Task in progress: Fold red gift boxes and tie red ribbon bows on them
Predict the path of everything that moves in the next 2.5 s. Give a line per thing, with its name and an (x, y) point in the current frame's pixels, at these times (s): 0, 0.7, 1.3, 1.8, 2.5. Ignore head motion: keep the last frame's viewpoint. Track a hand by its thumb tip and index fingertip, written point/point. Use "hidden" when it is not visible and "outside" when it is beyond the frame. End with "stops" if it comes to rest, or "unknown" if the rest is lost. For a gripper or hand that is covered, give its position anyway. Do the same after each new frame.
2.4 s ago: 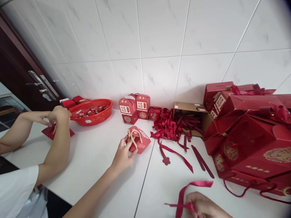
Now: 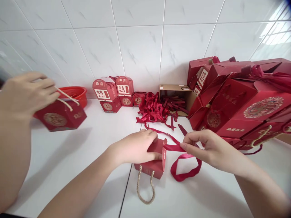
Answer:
left hand: (160, 155)/(153, 149) (167, 151)/(156, 145) (165, 149)/(161, 147) (163, 147)/(164, 150) (164, 144)/(163, 148)
right hand: (181, 144)/(190, 156) (188, 140)/(198, 153) (184, 142)/(193, 154) (184, 139)/(190, 153) (178, 143)/(188, 155)

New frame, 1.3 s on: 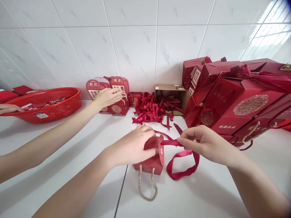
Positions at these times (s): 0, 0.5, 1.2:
right hand: (178, 141)/(186, 153) (177, 138)/(183, 151) (172, 142)/(182, 154)

